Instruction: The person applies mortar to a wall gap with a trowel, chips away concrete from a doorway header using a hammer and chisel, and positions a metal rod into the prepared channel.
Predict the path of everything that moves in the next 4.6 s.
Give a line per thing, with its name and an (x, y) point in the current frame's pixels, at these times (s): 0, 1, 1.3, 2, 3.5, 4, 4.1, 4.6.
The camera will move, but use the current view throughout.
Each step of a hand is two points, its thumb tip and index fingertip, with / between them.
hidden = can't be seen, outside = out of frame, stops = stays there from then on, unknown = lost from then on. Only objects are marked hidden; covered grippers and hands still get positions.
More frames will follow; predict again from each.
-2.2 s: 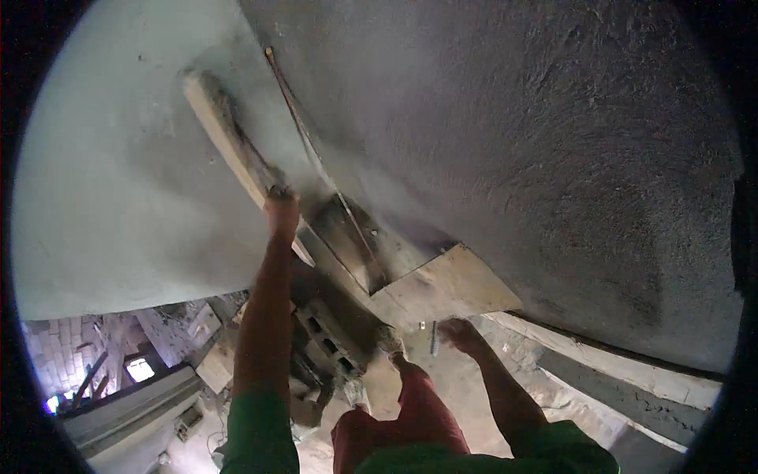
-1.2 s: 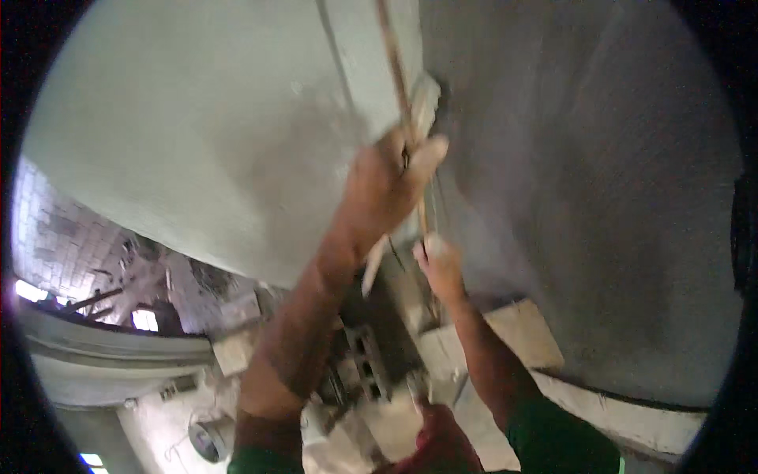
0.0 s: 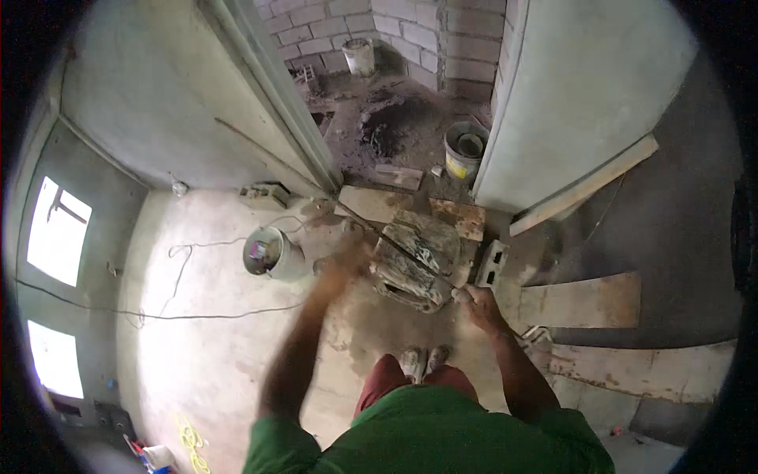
long steel rebar rod: (349, 213) outside outside hidden hidden hidden hidden hidden
left hand: (365, 254)/(370, 249) (317, 154)/(336, 157) outside unknown
right hand: (455, 292)/(458, 299) (489, 62)/(493, 77) (527, 4)/outside unknown

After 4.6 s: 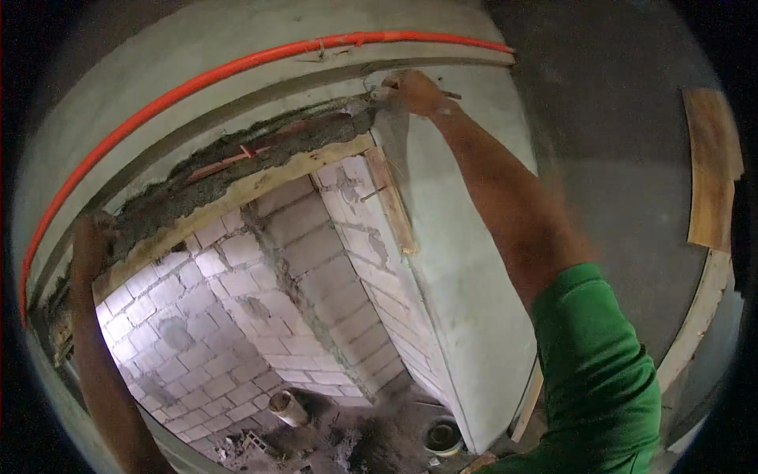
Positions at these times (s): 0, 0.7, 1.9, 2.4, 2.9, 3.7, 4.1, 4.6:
long steel rebar rod: (231, 148) (247, 139) (237, 148) (303, 252) (381, 349) outside outside hidden
left hand: (112, 235)/(109, 228) (151, 191)/(148, 180) (197, 176)/(194, 170) unknown
right hand: (386, 92)/(389, 86) (371, 103)/(376, 95) (368, 104)/(374, 96) unknown

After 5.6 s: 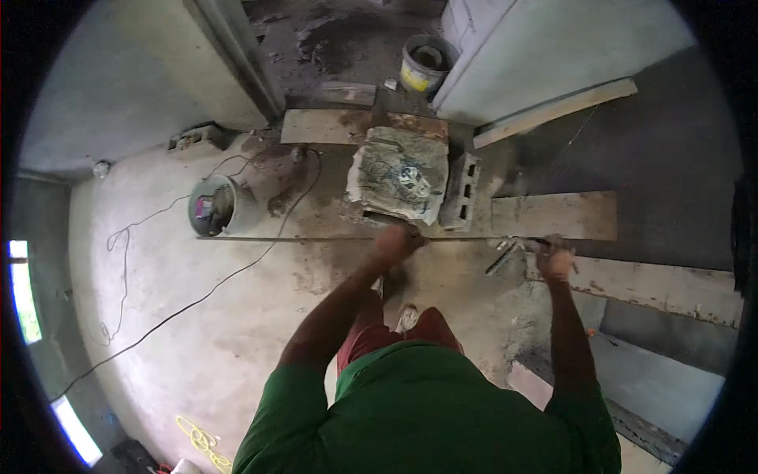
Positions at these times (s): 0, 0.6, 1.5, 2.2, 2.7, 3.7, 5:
long steel rebar rod: (385, 239) (365, 179) (355, 141) (342, 136) (360, 137) (411, 189) (297, 176)
left hand: (425, 242)/(415, 238) (400, 184)/(387, 181) (372, 154)/(366, 149) (360, 143)/(353, 143) (360, 146)/(356, 140) (443, 186)/(431, 188) (320, 166)/(310, 167)
right hand: (541, 249)/(553, 241) (480, 218)/(490, 207) (466, 175)/(478, 176) (448, 169)/(459, 168) (451, 166)/(467, 169) (527, 190)/(537, 187) (438, 151)/(447, 144)

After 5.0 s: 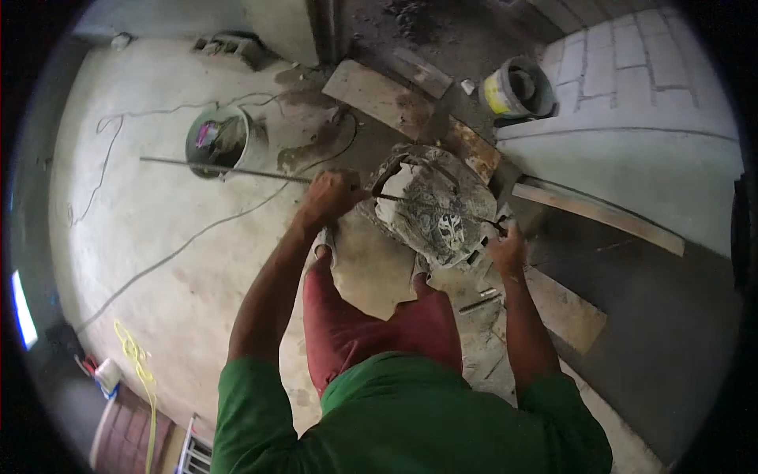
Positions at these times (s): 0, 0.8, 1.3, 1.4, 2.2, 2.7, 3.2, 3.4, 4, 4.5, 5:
long steel rebar rod: (332, 185) (575, 304) (568, 465) outside (492, 442) hidden hidden hidden hidden (273, 235) (257, 165)
left hand: (367, 195)/(353, 188) (596, 358)/(589, 332) (576, 448)/(588, 438) outside/(580, 473) (505, 411)/(506, 383) unknown
right hand: (495, 232)/(506, 229) (700, 345)/(710, 345) (611, 451)/(636, 462) outside unknown

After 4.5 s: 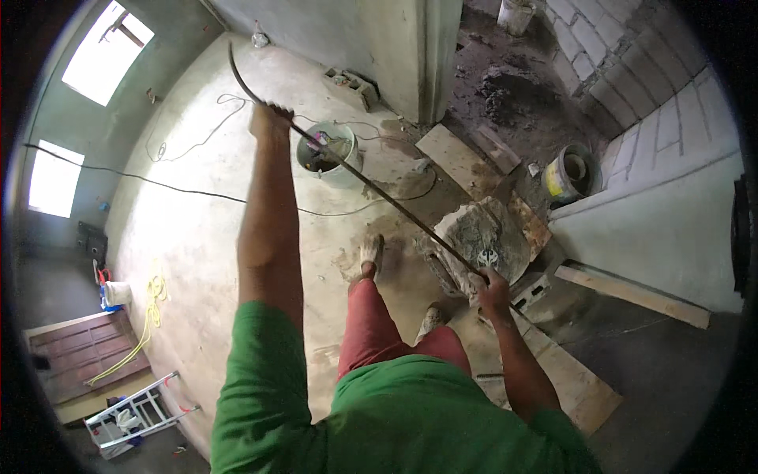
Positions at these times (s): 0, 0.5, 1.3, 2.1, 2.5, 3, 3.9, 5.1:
long steel rebar rod: (361, 179) (351, 170) (343, 160) (345, 158) (363, 165) (352, 227) hidden hidden
left hand: (262, 96)/(266, 104) (314, 140)/(316, 141) (304, 137)/(307, 137) (308, 137)/(312, 144) (326, 244)/(322, 250) (320, 372)/(320, 370) outside outside
right hand: (473, 276)/(479, 272) (440, 237)/(445, 237) (414, 201)/(417, 200) (413, 198)/(422, 192) (442, 216)/(448, 213) (410, 280)/(412, 272) (265, 385)/(267, 384) (233, 473)/(234, 471)

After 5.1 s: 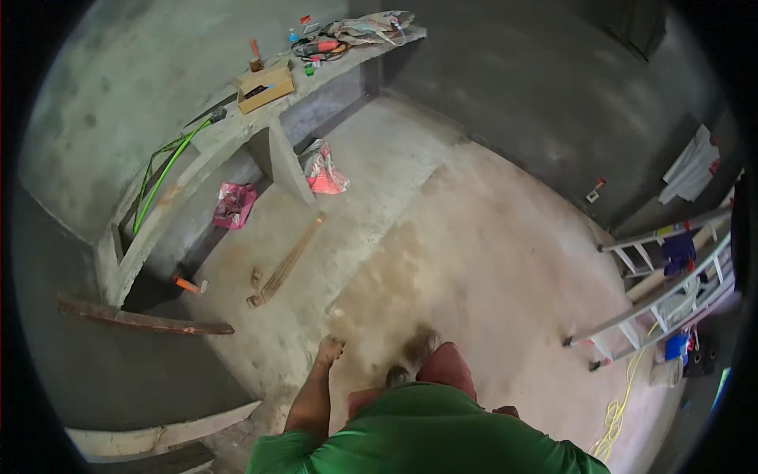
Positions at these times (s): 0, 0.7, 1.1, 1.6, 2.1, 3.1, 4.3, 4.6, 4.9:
red and black angle grinder: (317, 47) (317, 47) (317, 47) (321, 54) (315, 76) outside (605, 173) (660, 241) (674, 295)
printed sack tote bag: (373, 27) (373, 27) (373, 27) (371, 26) (373, 34) (367, 11) hidden hidden hidden
left hand: (341, 349)/(340, 352) (323, 194)/(327, 197) (323, 49)/(327, 53) (312, 49)/(309, 56) (311, 69)/(298, 76) outside (623, 159)/(610, 188) (674, 228)/(670, 263) (685, 286)/(680, 310)
right hand: (489, 415)/(487, 415) (454, 154)/(452, 156) (386, 69)/(383, 77) (385, 35)/(379, 41) (390, 43)/(387, 43) (371, 33)/(368, 37) (343, 162)/(349, 163) (321, 249)/(322, 247) (279, 288)/(281, 288)

